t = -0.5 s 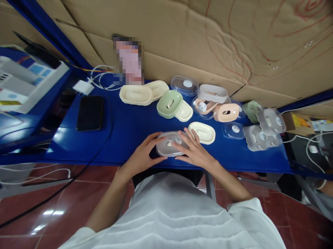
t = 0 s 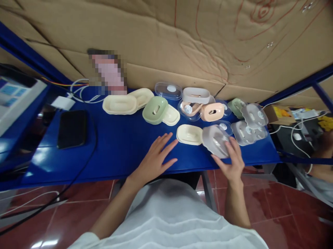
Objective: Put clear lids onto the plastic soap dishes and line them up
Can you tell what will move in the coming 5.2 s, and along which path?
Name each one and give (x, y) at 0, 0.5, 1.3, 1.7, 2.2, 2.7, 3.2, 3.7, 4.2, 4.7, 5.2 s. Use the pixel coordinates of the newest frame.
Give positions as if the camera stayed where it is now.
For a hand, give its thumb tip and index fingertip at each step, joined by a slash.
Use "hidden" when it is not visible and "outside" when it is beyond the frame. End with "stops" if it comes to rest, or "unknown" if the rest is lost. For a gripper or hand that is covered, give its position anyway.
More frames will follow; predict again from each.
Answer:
grey soap dish with clear lid: (216, 140) (263, 149) (260, 149) stops
cream soap dish base: (189, 135) (185, 141) (167, 143) (161, 147) hidden hidden hidden hidden hidden hidden hidden
peach slotted soap tray: (212, 111) (212, 111) (211, 109) (180, 142) (164, 143) (151, 146) (168, 145) (169, 146) (168, 147) (165, 152) (180, 162)
clear lid with sticker: (189, 109) (189, 109) (189, 109) (189, 109) (189, 109) (187, 110) (199, 114) (170, 145) (169, 147) (166, 152) (180, 162)
clear lid with sticker: (224, 128) (224, 128) (224, 128) (224, 128) (224, 128) (224, 128) (224, 128) (224, 128) (224, 128) (221, 128) (185, 132)
left hand: (174, 158)/(177, 139) (176, 152)/(180, 146) (160, 154)/(161, 152) (162, 158)/(164, 142) (158, 155)/(163, 150) (146, 159)/(149, 151) (161, 156)/(164, 150) (163, 157)/(162, 140) (163, 157)/(162, 141) (161, 164)/(156, 151) (173, 175)/(173, 156)
right hand: (213, 155)/(226, 144) (250, 147)/(269, 149) (205, 117)/(209, 111) (170, 157)/(175, 143) (172, 154)/(164, 145) (186, 123)/(187, 112) (196, 124)/(204, 113) (179, 157)/(172, 146) (175, 160)/(170, 148) (211, 139)/(218, 129) (188, 173)/(184, 161)

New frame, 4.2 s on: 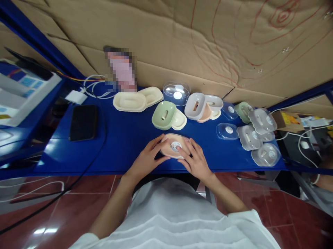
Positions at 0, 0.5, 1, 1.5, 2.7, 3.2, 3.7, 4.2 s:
peach slotted soap tray: (175, 146) (172, 151) (186, 162) (231, 133) (234, 133) stops
clear lid with sticker: (175, 146) (172, 150) (186, 161) (231, 131) (235, 131) stops
clear lid with sticker: (227, 131) (228, 131) (192, 132) (189, 135) (147, 136) (147, 136) (150, 137) (179, 141)
cream soap dish base: (178, 120) (178, 120) (178, 120) (178, 120) (175, 120) (178, 130) hidden hidden
grey slotted soap tray: (195, 106) (195, 106) (195, 106) (195, 106) (200, 125) (191, 133) (189, 139) (179, 143)
left hand: (168, 155)/(168, 139) (166, 163)/(162, 149) (178, 174)/(179, 156) (184, 156)/(188, 143) (179, 142)/(187, 135) (177, 148)/(185, 141) (158, 149)/(161, 135) (180, 150)/(182, 139)
right hand: (180, 159)/(176, 147) (217, 141)/(224, 131) (192, 173)/(189, 161) (222, 141)/(231, 130) (200, 136)/(199, 129) (189, 147)/(185, 140) (191, 151)/(183, 145) (186, 153)/(190, 137)

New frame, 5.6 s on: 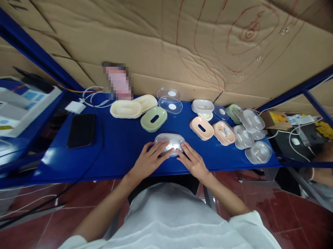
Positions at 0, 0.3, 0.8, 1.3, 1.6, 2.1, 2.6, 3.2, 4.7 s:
peach slotted soap tray: (224, 133) (224, 133) (224, 133) (224, 133) (217, 129) (197, 133) stops
clear lid with sticker: (225, 131) (225, 131) (225, 131) (225, 131) (218, 128) (199, 131) stops
clear lid with sticker: (170, 144) (169, 141) (169, 142) (169, 142) (170, 151) (188, 164) (224, 141) (220, 131) (220, 131)
grey slotted soap tray: (170, 145) (169, 142) (169, 143) (169, 143) (170, 152) (188, 165) (224, 142) (219, 132) (219, 132)
peach slotted soap tray: (201, 128) (201, 128) (201, 128) (201, 128) (201, 128) (201, 128) (178, 128) (160, 141) (137, 139)
cream soap dish base: (206, 116) (206, 116) (206, 116) (206, 116) (206, 116) (206, 116) (206, 116) (206, 116) (181, 118)
clear lid with sticker: (221, 113) (221, 113) (221, 113) (221, 113) (221, 113) (221, 113) (221, 113) (215, 110) (170, 105)
left hand: (163, 154)/(174, 150) (165, 152)/(173, 144) (165, 152)/(173, 146) (165, 153)/(171, 145) (167, 162)/(174, 155) (182, 173)/(189, 163) (175, 149)/(179, 139) (158, 156)/(158, 151) (141, 155)/(143, 147)
right hand: (180, 159)/(176, 149) (179, 153)/(174, 142) (179, 154)/(175, 145) (196, 145)/(198, 133) (211, 136)/(218, 127) (188, 173)/(191, 154) (222, 151)/(228, 141) (210, 115)/(217, 105) (187, 125)/(187, 125)

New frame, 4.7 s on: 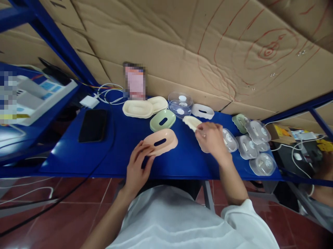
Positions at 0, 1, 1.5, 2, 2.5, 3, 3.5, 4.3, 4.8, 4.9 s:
peach slotted soap tray: (160, 142) (167, 157) (183, 152) (180, 155) (173, 151) (174, 151) (174, 153) (226, 119) stops
clear lid with sticker: (180, 109) (180, 109) (180, 109) (180, 110) (174, 149) (174, 151) (174, 151) (227, 118) stops
left hand: (152, 157)/(155, 149) (157, 172)/(159, 164) (140, 121)/(142, 110) (171, 165)/(174, 159) (167, 162)/(164, 141) (166, 164)/(167, 146) (167, 163)/(165, 146) (166, 163)/(169, 148) (165, 138)/(164, 128) (165, 139)/(164, 134)
right hand: (198, 131)/(196, 131) (173, 167)/(167, 161) (184, 165)/(181, 155) (185, 118)/(184, 106) (184, 161)/(179, 149) (181, 164)/(177, 155) (181, 163)/(175, 155) (228, 123)/(231, 114) (206, 118)/(205, 112) (199, 120)/(198, 113)

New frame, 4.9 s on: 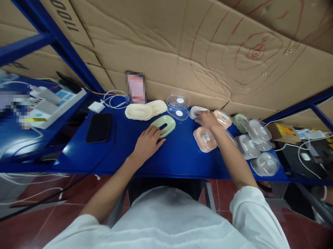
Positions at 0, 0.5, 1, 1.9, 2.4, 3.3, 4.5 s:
green slotted soap tray: (163, 127) (156, 125) stops
grey slotted soap tray: (199, 113) (175, 142) (187, 138) (160, 155) (161, 156) (170, 153) (179, 142)
clear lid with sticker: (178, 112) (178, 112) (178, 112) (178, 112) (177, 111) (171, 151) (180, 140)
cream soap dish base: (138, 111) (138, 112) (161, 154) hidden hidden hidden hidden
left hand: (164, 138)/(163, 134) (138, 124)/(141, 117) (159, 166)/(165, 163) (155, 167)/(157, 153) (156, 168)/(159, 156) (165, 166)/(165, 145) (163, 162)/(160, 143)
right hand: (197, 120)/(196, 113) (180, 153)/(173, 147) (186, 149)/(181, 140) (165, 167)/(153, 163) (180, 128)/(175, 121) (186, 145)/(182, 139) (181, 152)/(178, 138)

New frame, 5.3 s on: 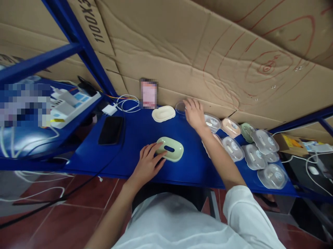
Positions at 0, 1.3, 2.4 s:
green slotted soap tray: (170, 149) (169, 138) (167, 144)
clear lid with sticker: (183, 107) (186, 109) (177, 129)
left hand: (163, 158)/(167, 153) (164, 149)/(168, 146) (161, 156)/(158, 138)
right hand: (185, 113)/(181, 102) (180, 139)/(175, 133) (177, 139)/(173, 133)

